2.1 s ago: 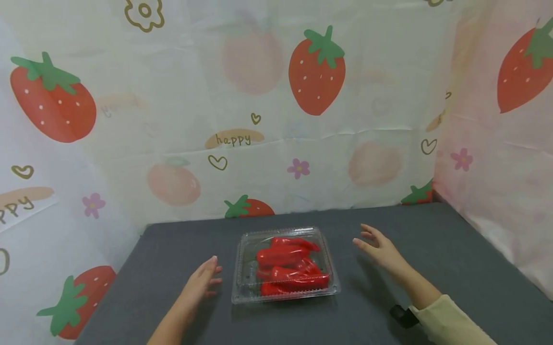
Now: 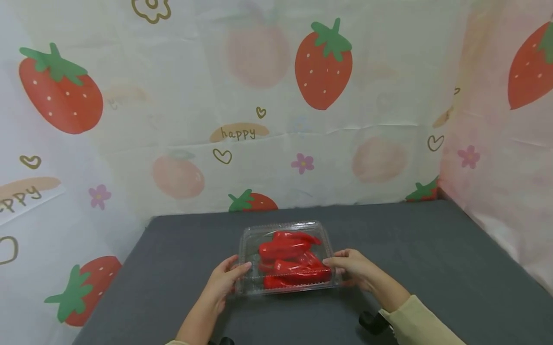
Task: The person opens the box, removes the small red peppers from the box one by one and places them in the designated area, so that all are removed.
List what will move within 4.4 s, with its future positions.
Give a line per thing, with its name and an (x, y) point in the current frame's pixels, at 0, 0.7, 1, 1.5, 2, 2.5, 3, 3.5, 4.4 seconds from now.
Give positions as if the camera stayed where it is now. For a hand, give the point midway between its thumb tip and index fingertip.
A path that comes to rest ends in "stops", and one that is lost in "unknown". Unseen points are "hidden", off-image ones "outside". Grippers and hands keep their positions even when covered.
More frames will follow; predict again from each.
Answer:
left hand: (242, 252) (244, 257) (247, 263) (247, 261) (247, 258) (246, 257) (247, 265) (248, 265) (238, 260)
right hand: (322, 254) (320, 256) (320, 258) (320, 260) (322, 268) stops

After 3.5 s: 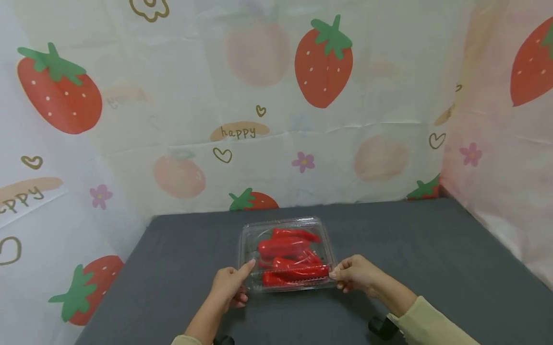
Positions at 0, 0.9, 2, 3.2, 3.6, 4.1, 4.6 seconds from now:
left hand: (249, 264) (239, 259) (241, 256) (241, 258) (241, 259) stops
right hand: (323, 270) (322, 269) (326, 249) (322, 233) (320, 222) (320, 214) (320, 209)

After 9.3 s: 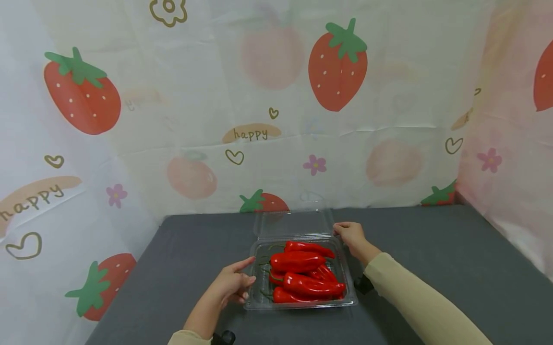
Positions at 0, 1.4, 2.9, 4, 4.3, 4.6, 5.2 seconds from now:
small red pepper: (297, 262) (297, 262) (301, 263) (330, 249) (334, 245) (342, 241) (349, 241)
right hand: (328, 223) (315, 230) (299, 252) (323, 240) (327, 238) (334, 237) (339, 232)

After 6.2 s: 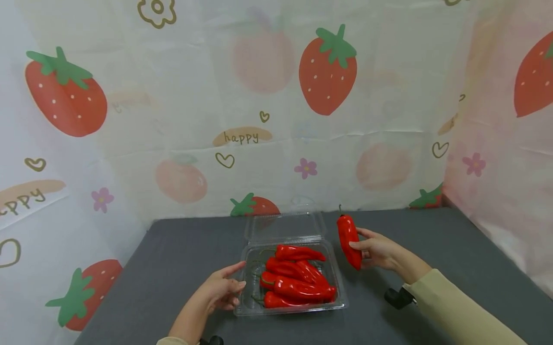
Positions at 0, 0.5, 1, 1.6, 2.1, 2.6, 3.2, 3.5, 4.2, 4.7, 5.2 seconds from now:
right hand: (342, 231) (340, 229) (341, 227) (341, 227) (342, 227) (347, 224) (357, 219) (351, 219) (330, 231) (316, 241) (304, 258)

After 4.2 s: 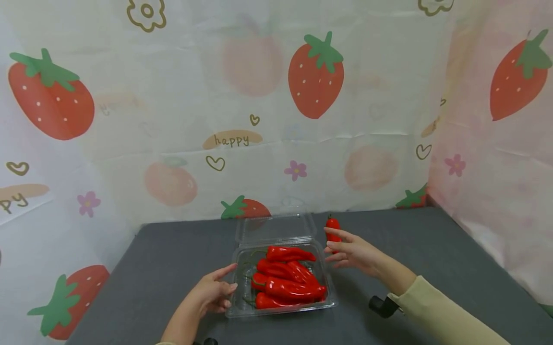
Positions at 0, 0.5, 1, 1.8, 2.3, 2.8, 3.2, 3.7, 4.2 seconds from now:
small red pepper: (294, 290) (294, 290) (294, 290) (292, 289) (292, 289) (294, 285) (297, 274) (306, 269) (314, 265)
right hand: (319, 231) (307, 242) (295, 259) (285, 277) (284, 280) (287, 274) (293, 263) (299, 256) (305, 248)

